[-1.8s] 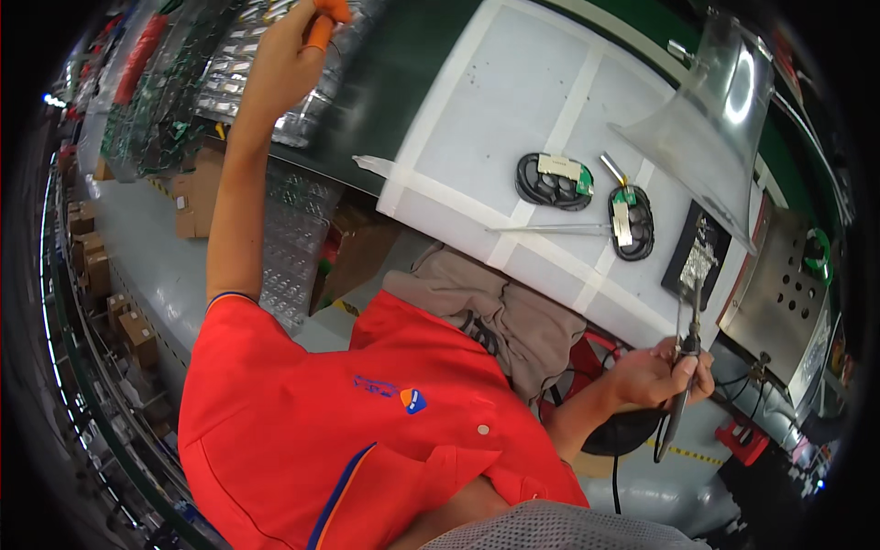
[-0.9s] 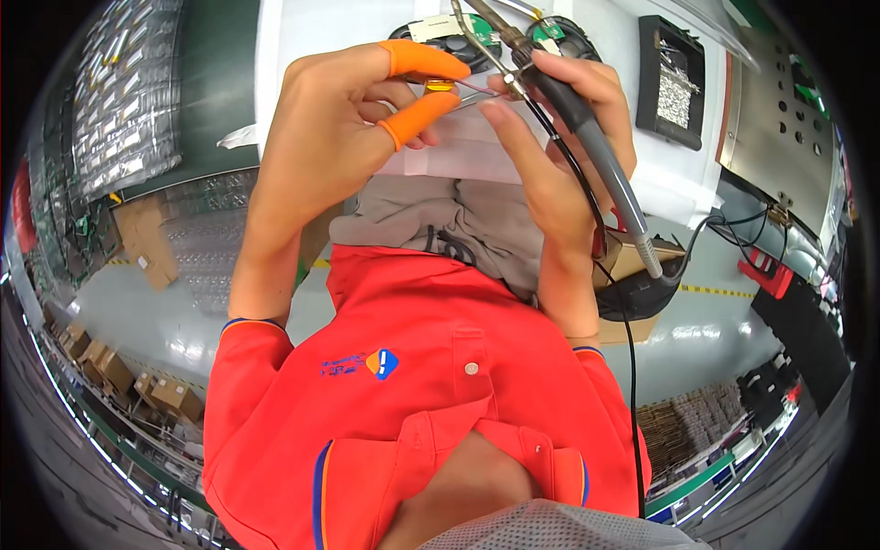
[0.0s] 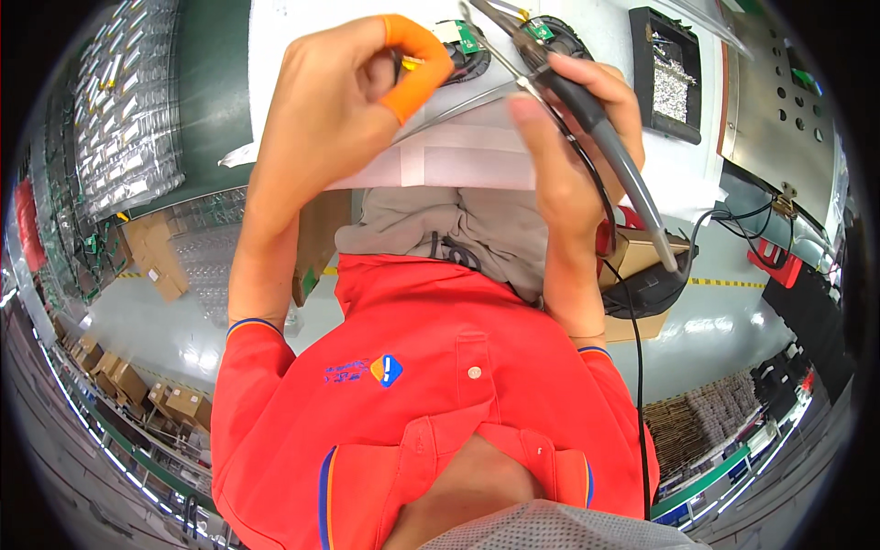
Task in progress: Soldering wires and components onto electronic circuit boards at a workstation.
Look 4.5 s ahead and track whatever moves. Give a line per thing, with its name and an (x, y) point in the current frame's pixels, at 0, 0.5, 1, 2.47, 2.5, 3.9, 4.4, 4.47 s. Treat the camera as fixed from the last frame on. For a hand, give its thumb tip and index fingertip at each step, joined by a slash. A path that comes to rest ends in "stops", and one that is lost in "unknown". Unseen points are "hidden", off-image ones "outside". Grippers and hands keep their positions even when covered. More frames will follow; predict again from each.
soldering iron: (580, 107) (589, 123) (589, 117) (646, 161) (652, 171) (659, 142) (655, 135) (655, 135)
metal tweezers: (454, 111) (454, 111) (454, 111) (454, 111) (454, 111) (526, 80) stops
black oval housing with circuit board: (461, 52) (461, 52) (461, 52) (419, 36) (405, 29) hidden hidden hidden
small silver battery with yellow tape: (408, 63) (419, 28) (422, 29) hidden hidden hidden hidden hidden
left hand: (433, 76)/(430, 69) (448, 32)/(445, 23) (455, 31)/(446, 24) (406, 8)/(400, 7) (391, 4)/(382, 4) (504, 110)/(505, 100) (506, 112)/(508, 104) (526, 106)/(507, 106)
right hand: (515, 102)/(552, 62) (558, 101)/(597, 107) (564, 97)/(599, 101) (631, 136)/(653, 147) (641, 147)/(660, 157) (654, 131)/(672, 135) stops

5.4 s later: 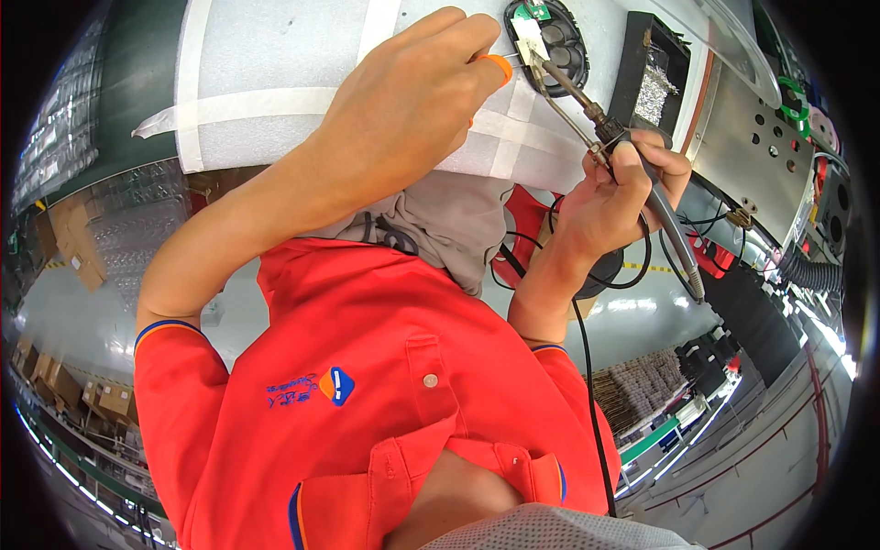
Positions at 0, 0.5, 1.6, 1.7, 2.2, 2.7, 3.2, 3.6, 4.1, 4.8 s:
soldering iron: (627, 154) (623, 155) (620, 154) (622, 156) (626, 154) (623, 156) (620, 158) (621, 154) (617, 163) (664, 178)
metal tweezers: (509, 59) (509, 60) (510, 59) (511, 62) hidden hidden hidden hidden hidden (474, 52)
left hand: (501, 82)/(477, 85) (504, 82)/(472, 89) (498, 76)/(469, 84) (500, 80)/(471, 87) (496, 103)/(482, 96) (490, 100)/(486, 92) stops
right hand: (624, 148)/(647, 152) (619, 158)/(643, 158) (617, 154)/(640, 155) (619, 152)/(643, 155) (623, 150)/(645, 154) (620, 140)/(640, 149) (620, 151)/(641, 158) (618, 140)/(639, 146) (617, 154)/(639, 159) (682, 198)/(676, 195)

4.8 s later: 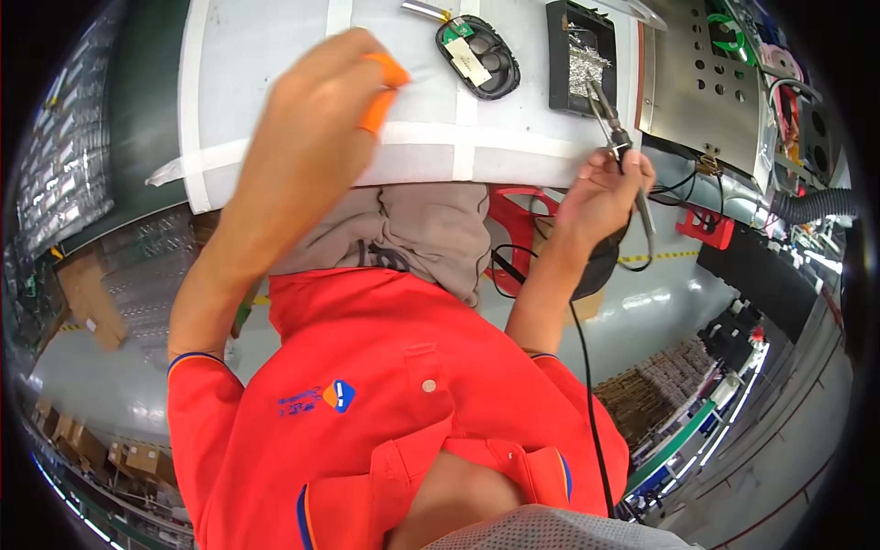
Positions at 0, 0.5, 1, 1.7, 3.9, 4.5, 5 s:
soldering iron: (623, 148) (644, 150) (647, 153) (644, 147) (642, 161) (642, 154) (647, 184)
metal tweezers: (411, 77) (276, 65) stops
black oval housing with circuit board and battery: (478, 56) (481, 68) (475, 90) (455, 93) hidden hidden hidden
left hand: (383, 90)/(391, 82) (426, 47)/(496, 35) (425, 102)/(471, 63) (405, 131)/(471, 82) unknown
right hand: (644, 162)/(639, 162) (657, 156)/(650, 157) (655, 156)/(653, 157) (655, 154)/(651, 153) (646, 156)/(643, 156) (657, 156)/(651, 154) (660, 186)/(656, 179)

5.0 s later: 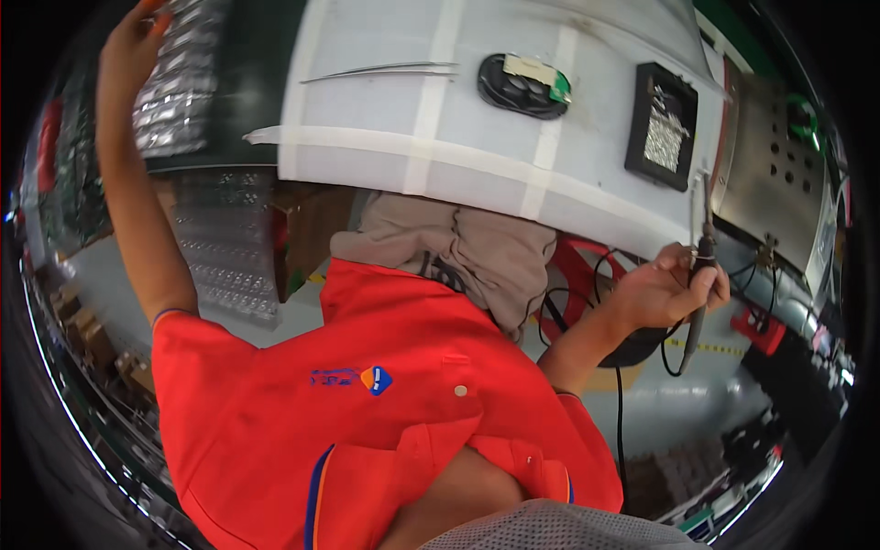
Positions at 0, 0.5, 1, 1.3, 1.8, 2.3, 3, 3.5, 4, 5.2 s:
soldering iron: (703, 268) (601, 161) (612, 159) (624, 158) (639, 197) (631, 183) (637, 192) (637, 186) stops
black oval housing with circuit board: (524, 85) (524, 85) (524, 85) (524, 85) (524, 85) (524, 85) (524, 85) (524, 85) (524, 85) (551, 88)
small silver battery with yellow tape: hidden (496, 119) (513, 139) (504, 141) (527, 66) (531, 66) (535, 68) (535, 67) hidden (524, 66)
left hand: (178, 6)/outside (490, 122)/(512, 101) (515, 157)/(527, 129) (517, 141)/(525, 120) (555, 77)/(542, 71) (557, 75)/(546, 69) (556, 77)/(545, 71) (556, 74)/(543, 70) (555, 76)/(544, 73) (535, 73)/(535, 62)
right hand: (714, 273)/(713, 265) (551, 158)/(592, 125) (555, 148)/(605, 120) (565, 148)/(620, 124) (635, 177)/(658, 183) (619, 162)/(644, 171) (630, 179)/(655, 181) (625, 169)/(650, 174) (628, 172)/(652, 176) (637, 178)/(663, 187)

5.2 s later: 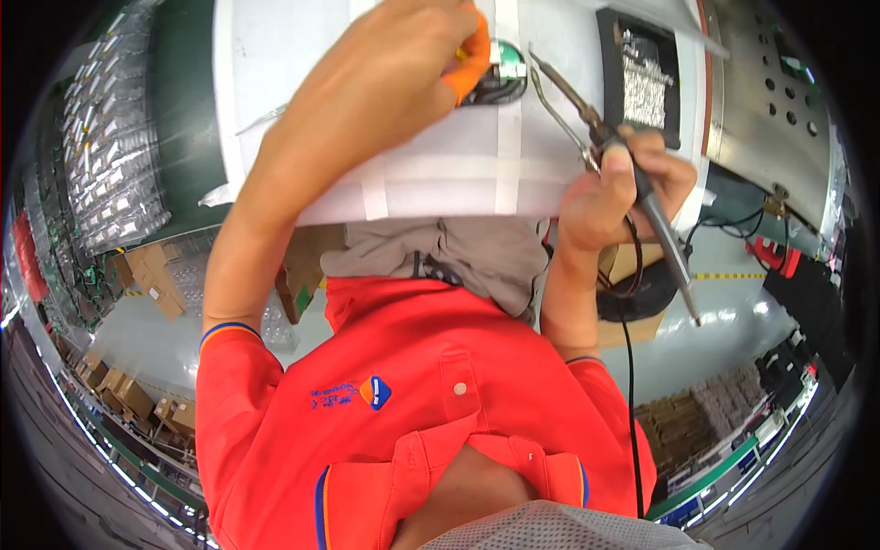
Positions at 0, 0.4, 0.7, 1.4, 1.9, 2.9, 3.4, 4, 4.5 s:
soldering iron: (623, 162) (630, 195) (632, 187) (625, 185) (628, 181) (653, 171) (594, 162) (582, 151) (591, 145)
black oval housing with circuit board: (495, 74) outside hidden hidden hidden hidden hidden hidden hidden
small silver battery with yellow tape: hidden hidden hidden hidden hidden (97, 144) (319, 109) (487, 147) (472, 147)
left hand: (473, 60)/(470, 48) outside unknown
right hand: (615, 156)/(648, 160) (626, 172)/(641, 180) (623, 168)/(641, 172) (607, 163)/(629, 168) (615, 164)/(635, 167) (659, 150)/(661, 158) (563, 165)/(586, 138) (512, 153)/(558, 108) (525, 145)/(584, 104)

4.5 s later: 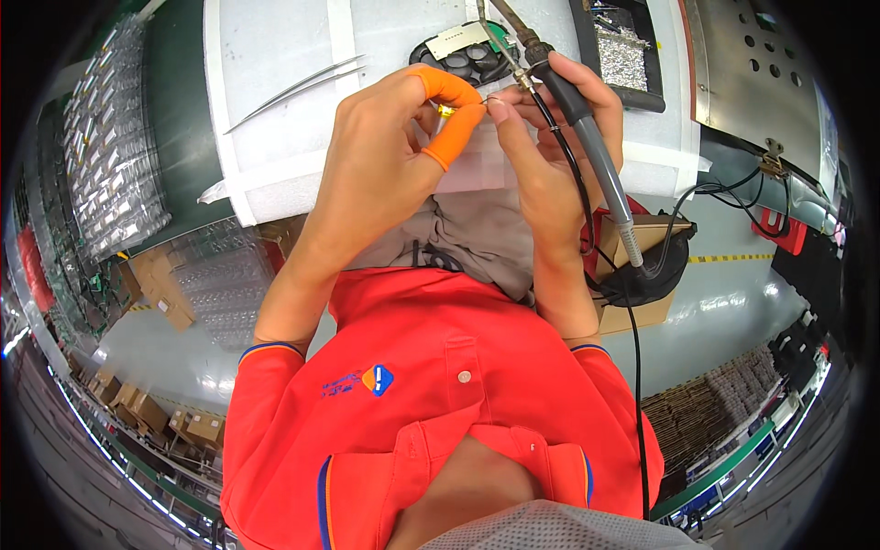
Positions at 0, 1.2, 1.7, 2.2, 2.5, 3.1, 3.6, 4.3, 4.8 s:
soldering iron: (565, 99) (605, 111) (609, 116) (606, 122) (618, 116) (627, 141) (630, 149) (639, 149) (657, 141)
black oval housing with circuit board: (465, 56) (465, 56) (465, 56) (465, 56) (465, 56) (286, 48) hidden hidden hidden
small silver battery with yellow tape: (443, 115) (452, 37) hidden hidden hidden hidden hidden hidden hidden
left hand: (465, 115)/(460, 101) (476, 34)/(466, 31) (477, 39)/(467, 35) (483, 40)/(473, 37) (473, 28)/(469, 20) (264, 24)/(265, 31) unknown
right hand: (496, 107)/(551, 58) (593, 90)/(619, 97) (601, 100)/(627, 105) (586, 100)/(614, 105) (606, 102)/(633, 106) (611, 114)/(632, 124) (611, 127)/(630, 128) (619, 127)/(636, 130) (663, 116)/(663, 122)

